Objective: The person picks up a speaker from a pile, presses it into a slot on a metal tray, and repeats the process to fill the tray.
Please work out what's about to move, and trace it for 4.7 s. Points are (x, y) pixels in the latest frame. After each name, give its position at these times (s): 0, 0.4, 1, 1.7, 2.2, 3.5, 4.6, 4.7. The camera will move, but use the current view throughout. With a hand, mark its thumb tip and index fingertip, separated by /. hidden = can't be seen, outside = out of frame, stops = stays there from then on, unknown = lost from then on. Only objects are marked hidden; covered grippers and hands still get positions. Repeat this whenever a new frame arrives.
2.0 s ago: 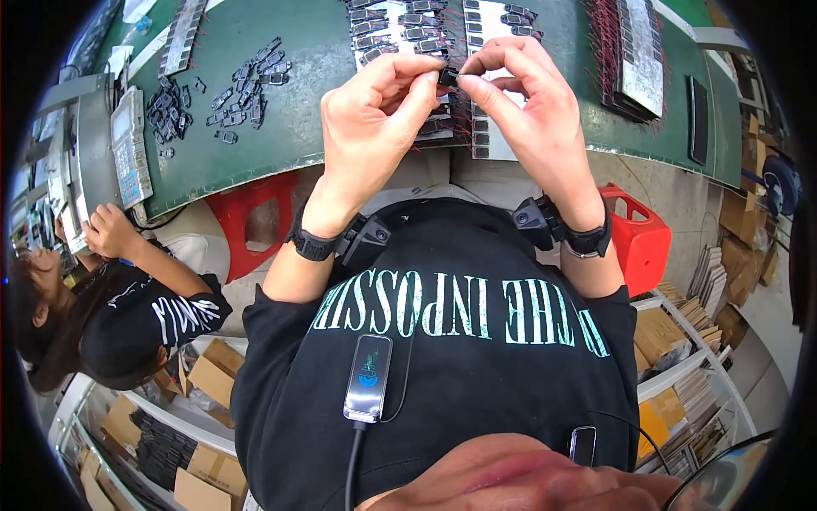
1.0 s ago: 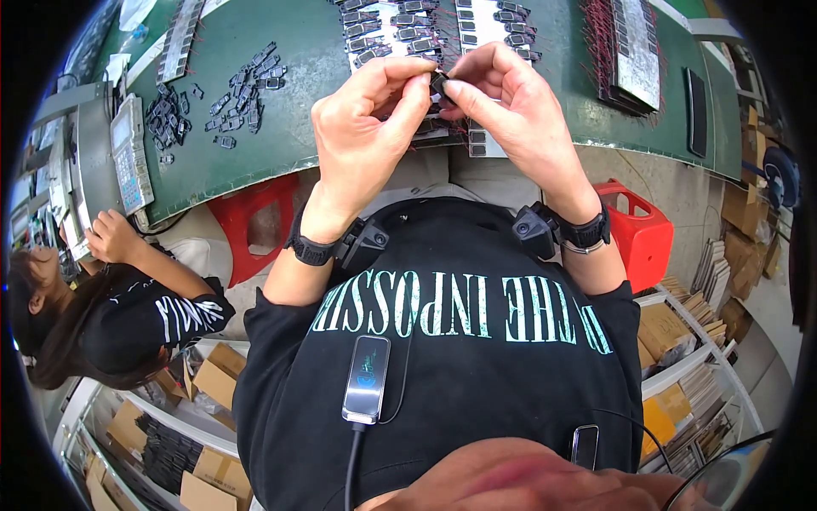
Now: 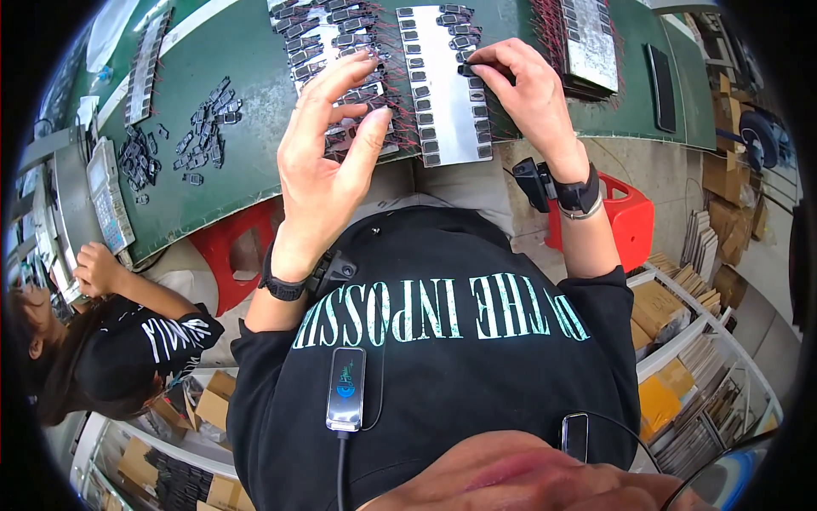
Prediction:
black plastic speaker housing: hidden hidden hidden (231, 60) (360, 82) (409, 125) (486, 93) (477, 79)
small wired speaker: (476, 84) (476, 84) (476, 81) (475, 78) (483, 71) (412, 125) (486, 93) (477, 79)
left hand: (381, 113)/(370, 65) (281, 102)/(277, 76) (203, 101)/(201, 90) (220, 77)/(226, 52) (354, 105)/(357, 65) (400, 140)/(414, 78) (228, 110)/(231, 90) (222, 109)/(223, 90)
right hand: (483, 68)/(478, 56) (493, 82)/(494, 70) (493, 80)/(488, 68) (484, 82)/(482, 67) (486, 84)/(482, 66) (419, 134)/(411, 105) (496, 99)/(496, 87) (496, 98)/(496, 86)

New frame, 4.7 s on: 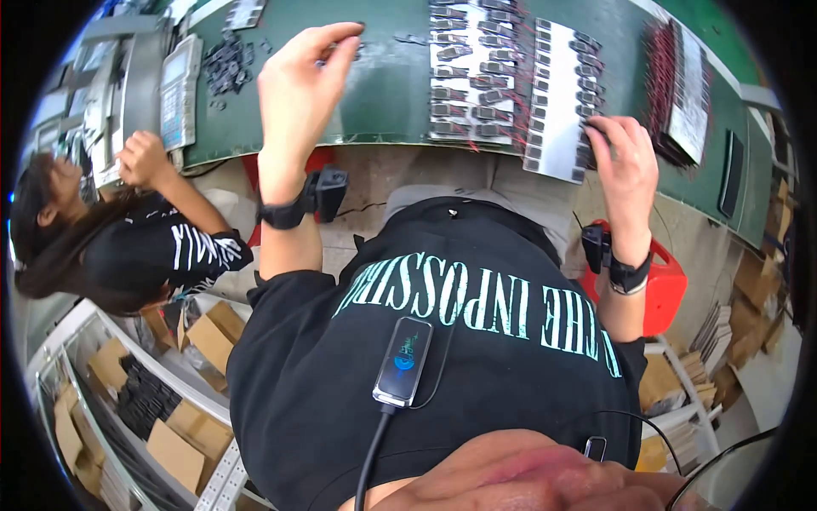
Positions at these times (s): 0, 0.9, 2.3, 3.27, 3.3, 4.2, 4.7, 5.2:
black plastic speaker housing: hidden hidden (515, 110) (593, 129) (594, 130) (584, 120) stops
small wired speaker: hidden (611, 119) (515, 109) (589, 128) (591, 129) (584, 120) stops
black plastic speaker housing: hidden hidden hidden hidden hidden (331, 34) (371, 9) (525, 86)
small wired speaker: (579, 136) (579, 136) (579, 136) (579, 136) (579, 136) (590, 144) (597, 149) (538, 92)
left hand: (352, 45)/(358, 28) (374, 79)/(370, 58) (491, 115)/(501, 83) (491, 134)/(509, 119) (490, 133)/(507, 118) (340, 36)/(330, 31) (372, 27)/(368, 16) (508, 90)/(518, 72)
right hand: (594, 132)/(598, 121) (612, 127)/(617, 111) (522, 108)/(516, 94) (590, 128)/(590, 115) (590, 129)/(590, 115) (598, 146)/(599, 134) (598, 159)/(605, 147) (542, 111)/(548, 88)

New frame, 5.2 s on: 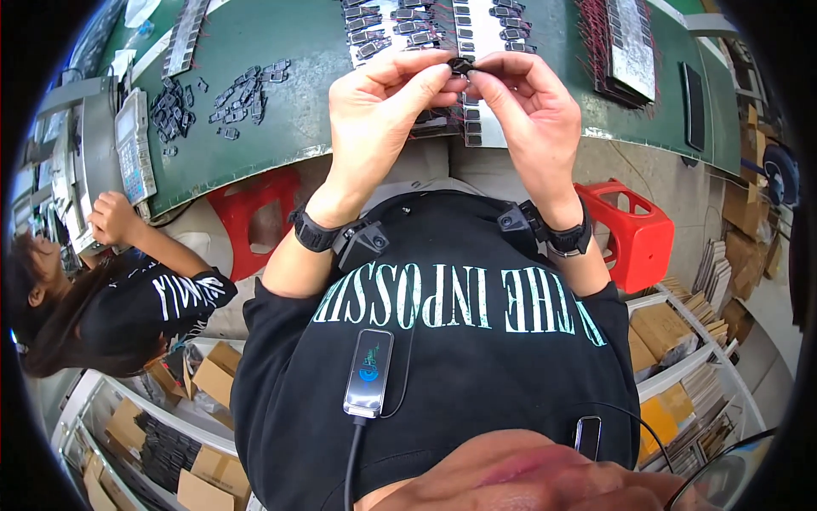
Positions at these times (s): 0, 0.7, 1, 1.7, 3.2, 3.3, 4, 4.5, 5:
black plastic speaker housing: (458, 65) (462, 81) (463, 83) (472, 94) (484, 94) stops
small wired speaker: (470, 68) (466, 82) (466, 84) (475, 94) (484, 94) stops
black plastic speaker housing: hidden hidden hidden hidden (266, 81) (266, 80) (330, 63) (404, 80) (426, 82)
small wired speaker: (529, 116) (529, 116) (529, 116) (529, 116) (529, 116) (529, 116) (529, 116) (492, 104) (439, 87)
left hand: (436, 72)/(444, 52) (447, 81)/(454, 65) (450, 82)/(457, 68) (465, 104)/(468, 86) (261, 86)/(263, 73) (267, 83)/(269, 70) (317, 64)/(317, 41) (381, 80)/(389, 61) (406, 83)/(413, 68)
right hand: (476, 85)/(478, 60) (484, 90)/(476, 75) (484, 89)/(479, 75) (483, 107)/(484, 82) (504, 114)/(499, 102) (504, 115)/(500, 104) (500, 110)/(504, 95) (502, 110)/(504, 96) (461, 95)/(460, 80)

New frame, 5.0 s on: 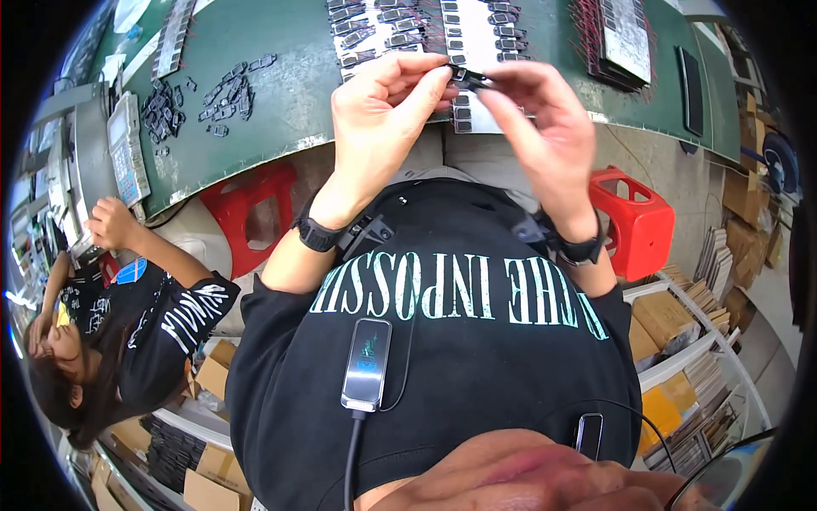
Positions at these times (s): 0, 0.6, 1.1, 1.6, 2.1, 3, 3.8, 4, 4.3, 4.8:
black plastic speaker housing: (462, 74) (464, 79) (463, 88) (486, 108) (521, 89) (524, 96) stops
small wired speaker: (480, 82) (465, 79) (464, 89) (485, 109) (519, 89) (524, 96) stops
small wired speaker: (529, 120) (529, 120) (529, 120) (529, 120) (529, 120) (529, 120) (569, 106) (521, 106) (490, 96) (583, 73)
left hand: (438, 74)/(444, 58) (445, 81)/(458, 65) (447, 90)/(458, 76) (471, 102)/(475, 98) (457, 106)/(466, 108) (484, 121)/(516, 99) (508, 111)/(515, 97) (503, 106)/(494, 106) (356, 64)/(359, 54) (272, 42)/(281, 25)
right hand: (498, 91)/(497, 74) (480, 87)/(477, 73) (470, 92)/(469, 76) (498, 116)/(494, 99) (536, 97)/(533, 85) (542, 121)/(542, 110) (562, 111)/(557, 102) (536, 111)/(533, 100) (531, 104)/(525, 88) (577, 88)/(578, 71)

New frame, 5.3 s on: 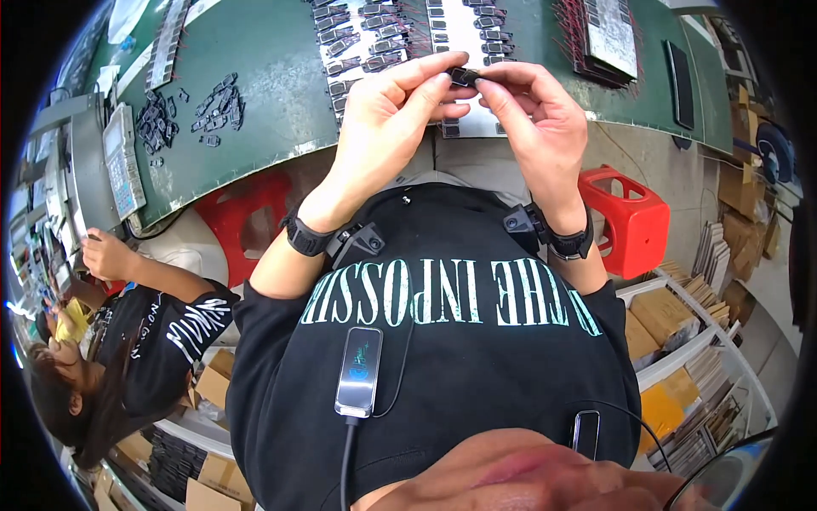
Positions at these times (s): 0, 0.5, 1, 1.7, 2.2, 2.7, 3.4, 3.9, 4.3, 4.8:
black plastic speaker housing: (460, 77) (472, 81) (473, 88) (484, 95) (471, 87) (511, 120) (518, 126) (517, 126) (535, 133) (524, 112)
small wired speaker: (472, 78) (475, 82) (474, 88) (486, 95) (473, 87) (513, 120) (519, 126) (518, 126) (535, 133) (524, 112)
left hand: (446, 79)/(462, 55) (459, 83)/(475, 60) (460, 93)/(464, 53) (473, 97)/(483, 77) (457, 90)/(461, 70) (500, 118)/(505, 101) (505, 120)/(518, 105) (505, 127)/(510, 110) (522, 139)/(515, 116) (496, 144)/(502, 125)
right hand: (486, 90)/(487, 70) (489, 89)/(486, 76) (487, 93)/(481, 76) (501, 105)/(496, 84) (493, 99)/(488, 76) (523, 125)/(518, 105) (533, 132)/(523, 118) (523, 137)/(522, 116) (542, 139)/(540, 117) (537, 121)/(533, 108)

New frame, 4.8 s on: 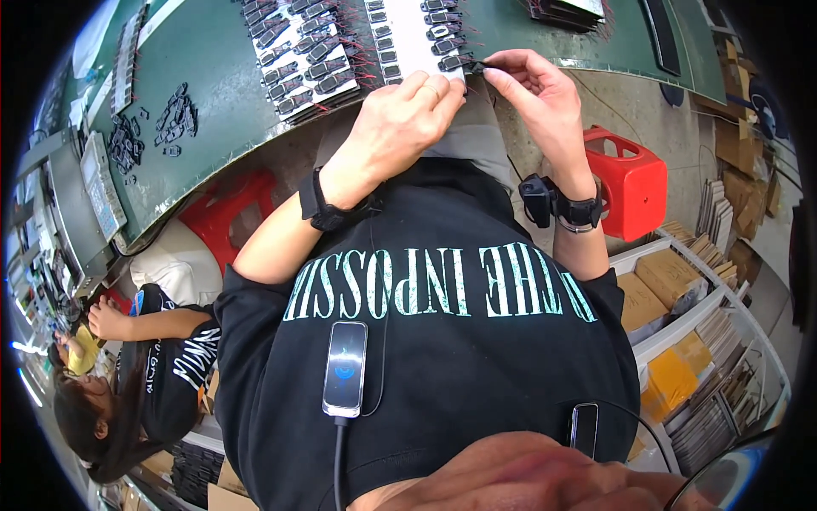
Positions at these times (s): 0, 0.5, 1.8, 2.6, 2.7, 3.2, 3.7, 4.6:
black plastic speaker housing: (476, 66) (456, 75) stops
small wired speaker: (476, 66) (456, 75) stops
small wired speaker: hidden hidden (469, 97) (486, 88) (483, 89) (483, 89) (501, 84) (485, 41)
left hand: (451, 104)/(453, 83) (449, 121)/(460, 108) outside outside (385, 7)/outside (386, 37)/(438, 18) (415, 88)/(456, 65) (177, 94)/(175, 76)
right hand: (492, 75)/(487, 61) (476, 79)/(472, 65) (482, 106)/(484, 91) (496, 97)/(499, 83) (495, 98)/(497, 85) (494, 100)/(496, 86) (510, 97)/(511, 80) (497, 47)/(488, 31)

